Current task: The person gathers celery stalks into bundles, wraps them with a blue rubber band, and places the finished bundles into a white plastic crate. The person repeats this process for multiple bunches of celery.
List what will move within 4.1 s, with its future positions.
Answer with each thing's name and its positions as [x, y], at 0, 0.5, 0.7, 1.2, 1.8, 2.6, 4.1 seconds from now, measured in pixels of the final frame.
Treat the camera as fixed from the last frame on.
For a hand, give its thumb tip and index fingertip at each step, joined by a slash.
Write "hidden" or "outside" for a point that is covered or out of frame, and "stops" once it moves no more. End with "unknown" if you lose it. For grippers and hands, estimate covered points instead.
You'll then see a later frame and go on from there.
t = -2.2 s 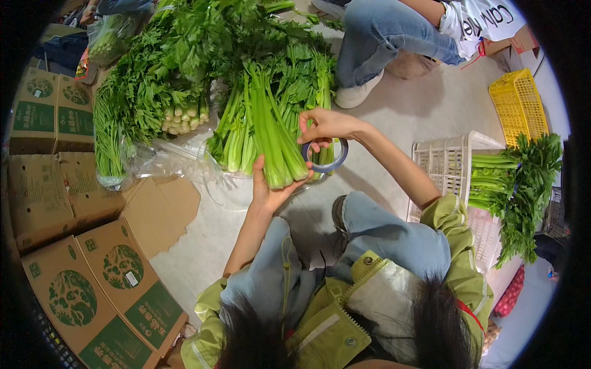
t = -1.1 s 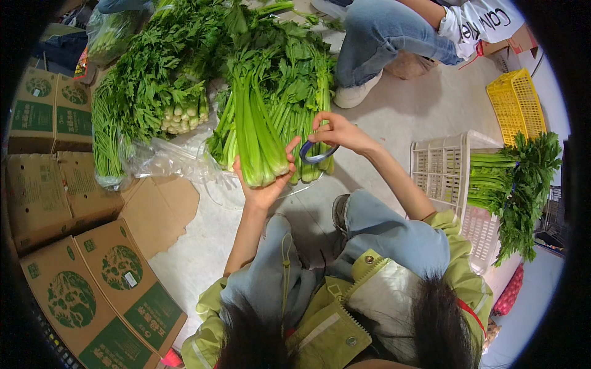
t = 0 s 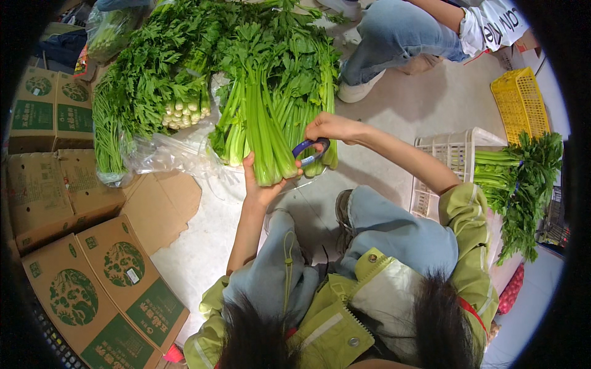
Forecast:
celery bunch: [261, 118] [263, 118] [269, 116] [273, 114] [275, 115] [275, 115] [272, 121]
blue tape roll: [311, 151] [309, 143] [310, 143] [310, 145] [318, 141] [300, 146] [308, 153]
left hand: [246, 148]/[282, 143] [252, 151]/[283, 142] [264, 152]/[292, 144] [283, 156]/[302, 151] [283, 157]/[303, 155] [283, 158]/[301, 150] [275, 158]/[297, 152]
right hand: [309, 138]/[316, 147] [323, 121]/[320, 125] [317, 130]/[320, 125] [318, 135]/[320, 135] [339, 109]/[338, 112] [301, 136]/[294, 127] [322, 117]/[323, 120]

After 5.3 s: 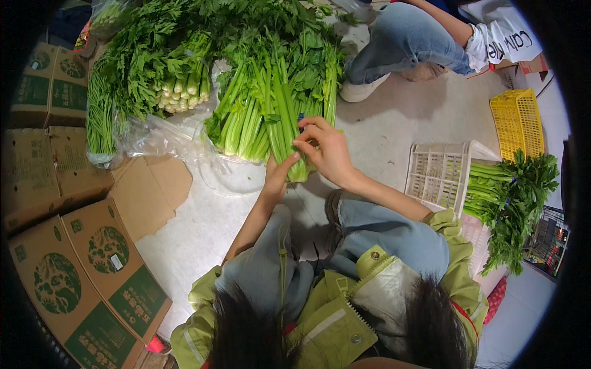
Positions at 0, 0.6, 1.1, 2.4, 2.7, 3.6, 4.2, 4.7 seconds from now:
celery bunch: [280, 111] [284, 105] [283, 102] [278, 115] [276, 116] [297, 109] [282, 114] [281, 85]
blue tape roll: [302, 125] [314, 150] [313, 149] [332, 140] [315, 141] hidden [332, 121] [264, 141]
left hand: [297, 154]/[295, 141] [296, 149]/[295, 140] [290, 146]/[303, 144] [277, 146]/[299, 145] [270, 144]/[298, 144] [317, 165]/[317, 150] [293, 155]/[304, 149] [295, 152]/[306, 143]
right hand: [300, 142]/[305, 138] [290, 151]/[291, 149] [287, 146]/[290, 144] [334, 146]/[337, 146] [325, 140]/[333, 147] [277, 175]/[283, 164] [324, 130]/[325, 124] [244, 165]/[239, 154]

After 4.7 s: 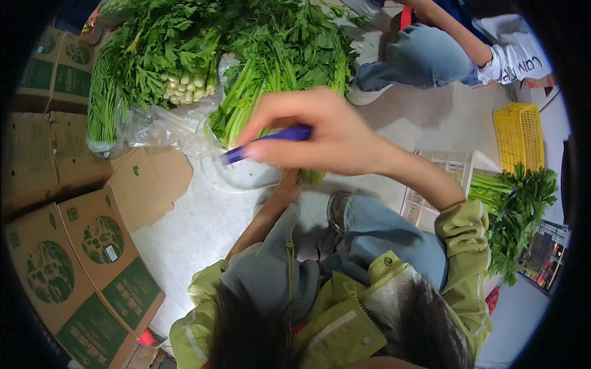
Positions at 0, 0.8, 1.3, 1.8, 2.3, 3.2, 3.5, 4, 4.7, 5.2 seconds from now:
celery bunch: [290, 83] [292, 114] [293, 115] [284, 113] [286, 113] [295, 108] [296, 108] [304, 111] [304, 107] [300, 104]
blue tape roll: [280, 138] [364, 134] [381, 133] [329, 136] [280, 158] [270, 170] [255, 178] [359, 138] [378, 136] [351, 141]
left hand: [301, 151]/[311, 143] [291, 153]/[314, 147] [288, 147]/[316, 148] [273, 146]/[309, 143] [280, 145]/[317, 141] [316, 168]/[315, 152] [310, 161]/[311, 147] [311, 150]/[316, 144] stops
right hand: [258, 162]/[252, 150] [366, 127]/[364, 128] [384, 132]/[380, 129] [341, 135]/[334, 134] [314, 146]/[312, 149] [276, 171]/[275, 170] [256, 185]/[264, 173] [347, 143]/[367, 141] [367, 139]/[382, 141] [345, 143]/[352, 144]

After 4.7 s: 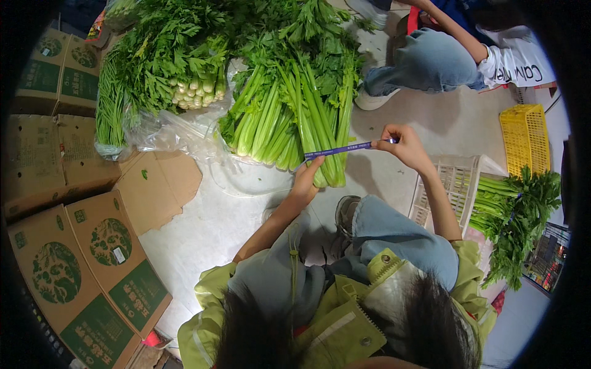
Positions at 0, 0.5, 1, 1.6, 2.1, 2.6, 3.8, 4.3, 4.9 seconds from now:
celery bunch: [313, 113] [309, 109] [304, 115] [295, 117] [294, 119] [282, 124] [280, 124] [280, 123] [287, 123]
blue tape roll: [386, 142] [359, 146] [332, 149] [328, 156] [335, 159] hidden [313, 154] [315, 152] hidden
left hand: [320, 157]/[325, 150] [320, 155]/[329, 151] [310, 155]/[330, 155] [291, 150]/[326, 155] [295, 154]/[305, 158] [300, 155]/[300, 151] [299, 167]/[304, 163] [282, 161]/[302, 160] [300, 158]/[319, 156]
right hand: [376, 145]/[390, 147] [354, 149]/[361, 150] [328, 151]/[326, 152] [320, 148]/[316, 153] [321, 152]/[314, 153] [315, 155]/[313, 151] [308, 159]/[305, 155] [311, 153]/[315, 155] [314, 156]/[307, 160]

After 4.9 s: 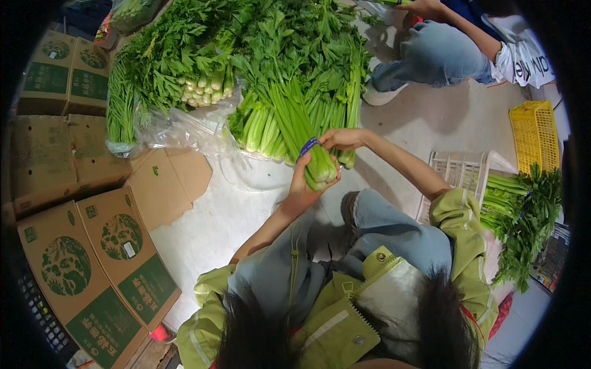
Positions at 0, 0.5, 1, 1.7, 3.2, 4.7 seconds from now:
celery bunch: [294, 118] [303, 114] [300, 108] [297, 117] [303, 122] [279, 115]
blue tape roll: hidden hidden [299, 154] [337, 146] [331, 176] [412, 167]
left hand: [307, 153]/[326, 151] [327, 155]/[336, 147] [324, 156]/[327, 145] [316, 152]/[326, 148] [300, 180]/[320, 185] [293, 195]/[282, 162]
right hand: [322, 151]/[315, 155] [304, 175]/[301, 170] [296, 167]/[311, 156] [328, 146]/[333, 151] [329, 176]/[340, 187] [354, 154]/[350, 126]

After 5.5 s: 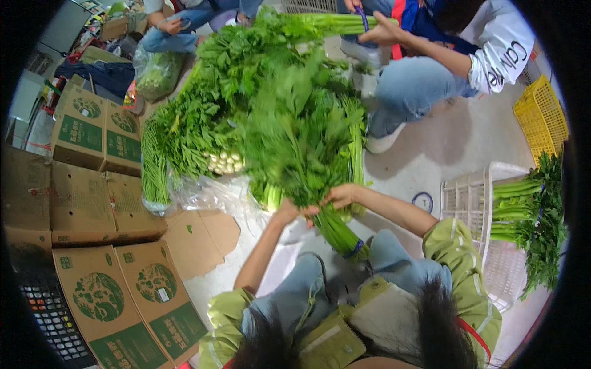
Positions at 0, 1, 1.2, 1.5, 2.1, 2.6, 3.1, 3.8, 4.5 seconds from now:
celery bunch: [305, 180] [313, 185] [317, 187] [299, 186] [275, 187] [290, 186] [296, 189] [303, 192] [303, 181]
blue tape roll: [422, 203] [420, 204] [421, 208] [379, 202] [325, 171] [327, 181] [321, 191] [332, 203] [326, 181]
left hand: [317, 210]/[314, 194] [328, 207]/[322, 196] [330, 209]/[324, 199] [316, 211]/[307, 197] [296, 210]/[291, 201] [307, 209]/[299, 194] [305, 213]/[303, 195] [311, 219]/[312, 196] [316, 188]/[310, 183]
right hand: [316, 204]/[307, 210] [406, 205]/[414, 191] [410, 211]/[418, 199] [396, 187]/[392, 192] [340, 157]/[330, 156] [333, 183]/[332, 173] [331, 169]/[332, 166] [341, 169]/[338, 161] [351, 168]/[350, 166]

